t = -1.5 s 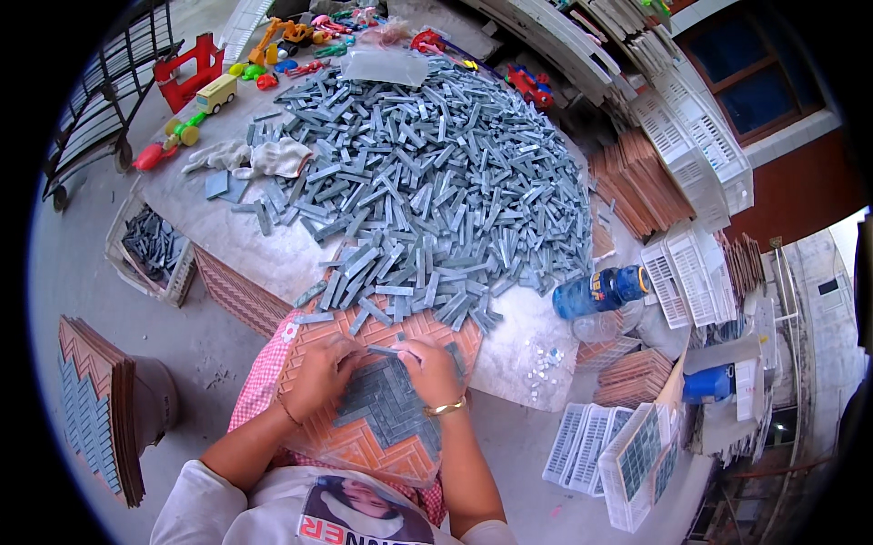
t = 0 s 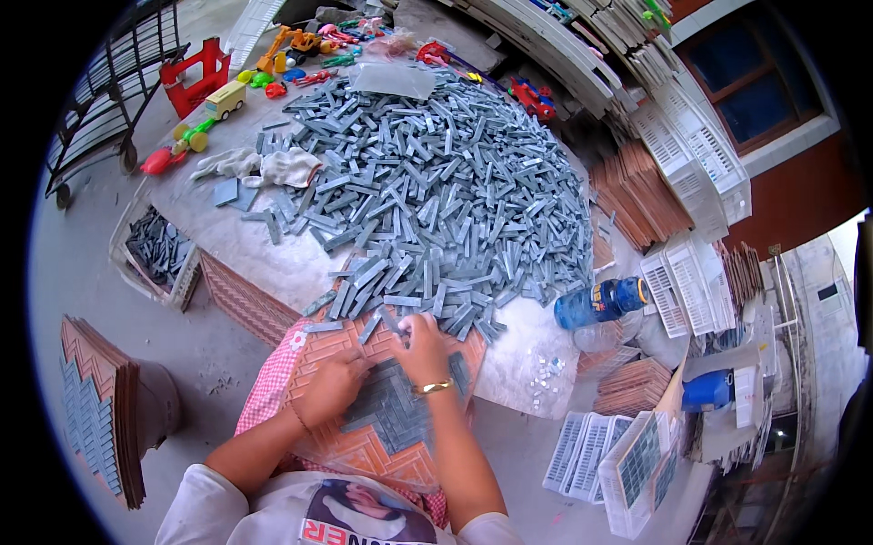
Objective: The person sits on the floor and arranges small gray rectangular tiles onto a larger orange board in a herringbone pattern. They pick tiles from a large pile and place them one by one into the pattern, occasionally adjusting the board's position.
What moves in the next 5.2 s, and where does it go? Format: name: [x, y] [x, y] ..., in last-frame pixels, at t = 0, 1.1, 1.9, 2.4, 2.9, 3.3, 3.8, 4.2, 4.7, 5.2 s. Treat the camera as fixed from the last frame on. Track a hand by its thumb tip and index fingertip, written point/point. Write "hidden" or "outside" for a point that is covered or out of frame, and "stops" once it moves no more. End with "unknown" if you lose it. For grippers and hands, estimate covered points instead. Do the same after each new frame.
gray rectangular tile: hidden hidden [432, 334] [427, 346] [409, 345] [412, 339] [408, 343] [408, 345] hidden hidden
gray rectangular tile: [322, 327] [322, 327] [322, 327] [322, 327] [322, 327] [322, 327] [322, 327] [322, 327] [322, 327] [323, 347]
left hand: [363, 375]/[372, 365] [372, 359]/[372, 352] [369, 344]/[364, 327] [367, 351]/[366, 339] [374, 350]/[375, 337] [375, 349]/[377, 340] [374, 344]/[384, 334] [368, 344]/[380, 333] [305, 315]/[308, 307] [313, 358]/[313, 346]
right hand: [397, 334]/[404, 323] [435, 391]/[433, 386] [429, 350]/[436, 339] [433, 357]/[435, 349] [418, 352]/[419, 345] [416, 348]/[420, 342] [417, 349]/[420, 345] [420, 360]/[423, 349] [389, 350]/[392, 340] [345, 338]/[346, 313]

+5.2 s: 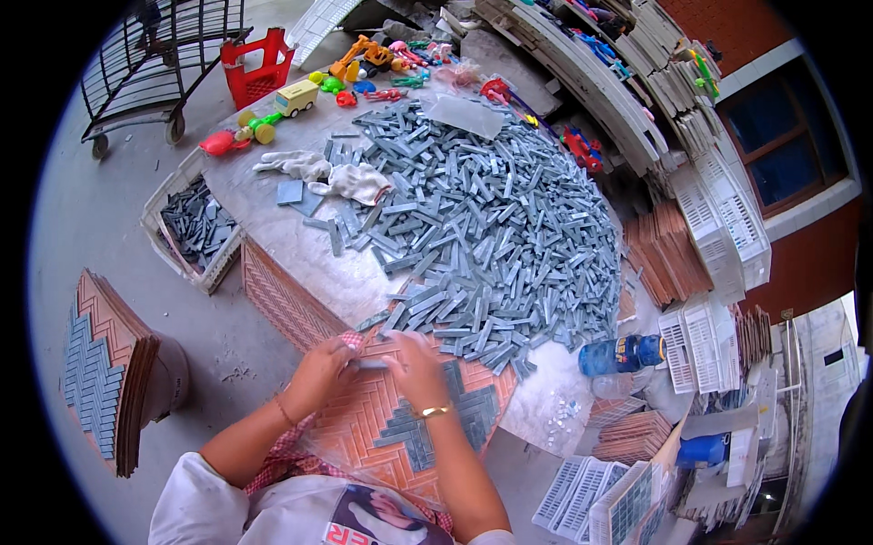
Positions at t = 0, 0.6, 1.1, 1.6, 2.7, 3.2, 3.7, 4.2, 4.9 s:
gray rectangular tile: [370, 362] [355, 386] [352, 396] [346, 398] [332, 406] [342, 409] stops
gray rectangular tile: hidden [391, 317] [398, 365] [368, 414] [361, 421] [366, 438] stops
left hand: [353, 369]/[355, 358] [341, 396]/[341, 383] [336, 410]/[338, 393] [330, 411]/[334, 395] [317, 417]/[319, 404] [327, 421]/[328, 408] [332, 419]/[334, 405] [323, 373]/[325, 367] [361, 329]/[356, 319]
right hand: [388, 356]/[394, 333] [379, 326]/[398, 319] [400, 381]/[403, 368] [373, 430]/[376, 414] [358, 426]/[362, 411] [367, 434]/[372, 417] [362, 456]/[362, 430] [384, 423]/[385, 410] [374, 336]/[392, 331]

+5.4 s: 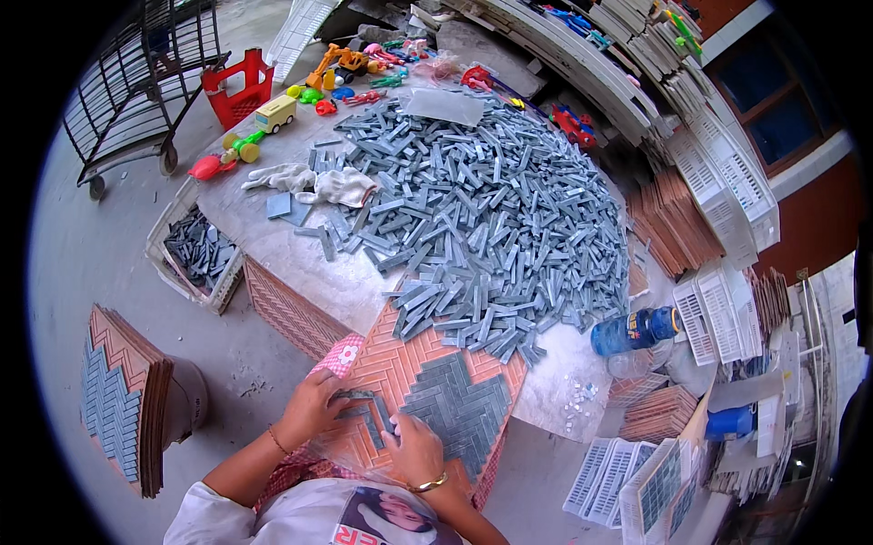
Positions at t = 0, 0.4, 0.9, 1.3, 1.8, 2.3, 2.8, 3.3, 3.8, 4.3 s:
left hand: [345, 402]/[345, 388] [338, 406]/[341, 391] [338, 410]/[342, 395] [335, 412]/[340, 399] [349, 415]/[351, 396] [344, 407]/[348, 391] [349, 416]/[352, 398] [344, 412]/[348, 401] [342, 416]/[344, 408] [347, 414]/[343, 410]
right hand: [385, 435]/[394, 419] [373, 417]/[382, 402] [380, 417]/[383, 402] [374, 418]/[376, 399] [376, 413]/[378, 394] [368, 394]/[366, 384] [392, 379]/[395, 376] [378, 403]/[375, 393] [375, 403]/[372, 393] [390, 384]/[392, 377]

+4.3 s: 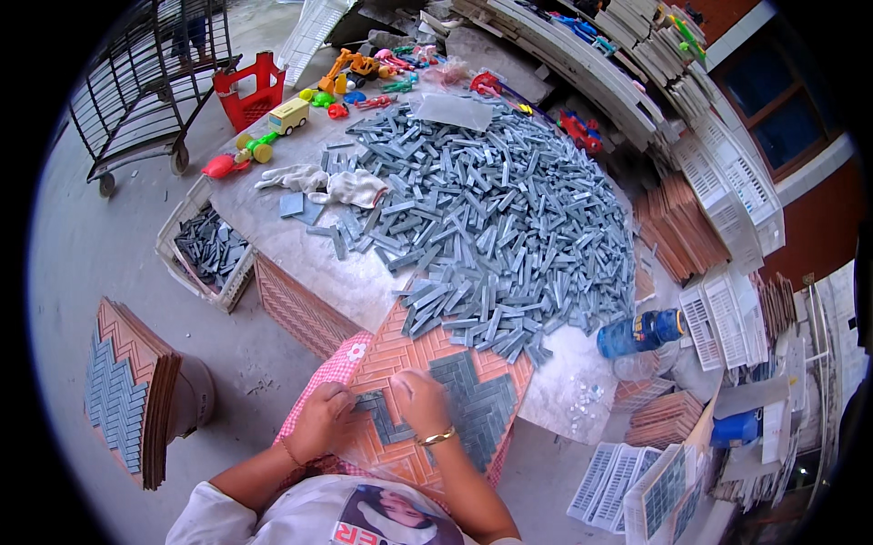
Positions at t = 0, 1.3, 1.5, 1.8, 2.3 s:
gray rectangular tile: hidden [398, 386] [392, 397] [433, 391] [401, 399]
left hand: [353, 411]/[350, 407] [349, 391]/[345, 379] [349, 394]/[347, 383] stops
right hand: [396, 383]/[398, 376] [398, 394]/[403, 382] [396, 404]/[395, 391] [439, 394]/[426, 389] [404, 406]/[408, 400]

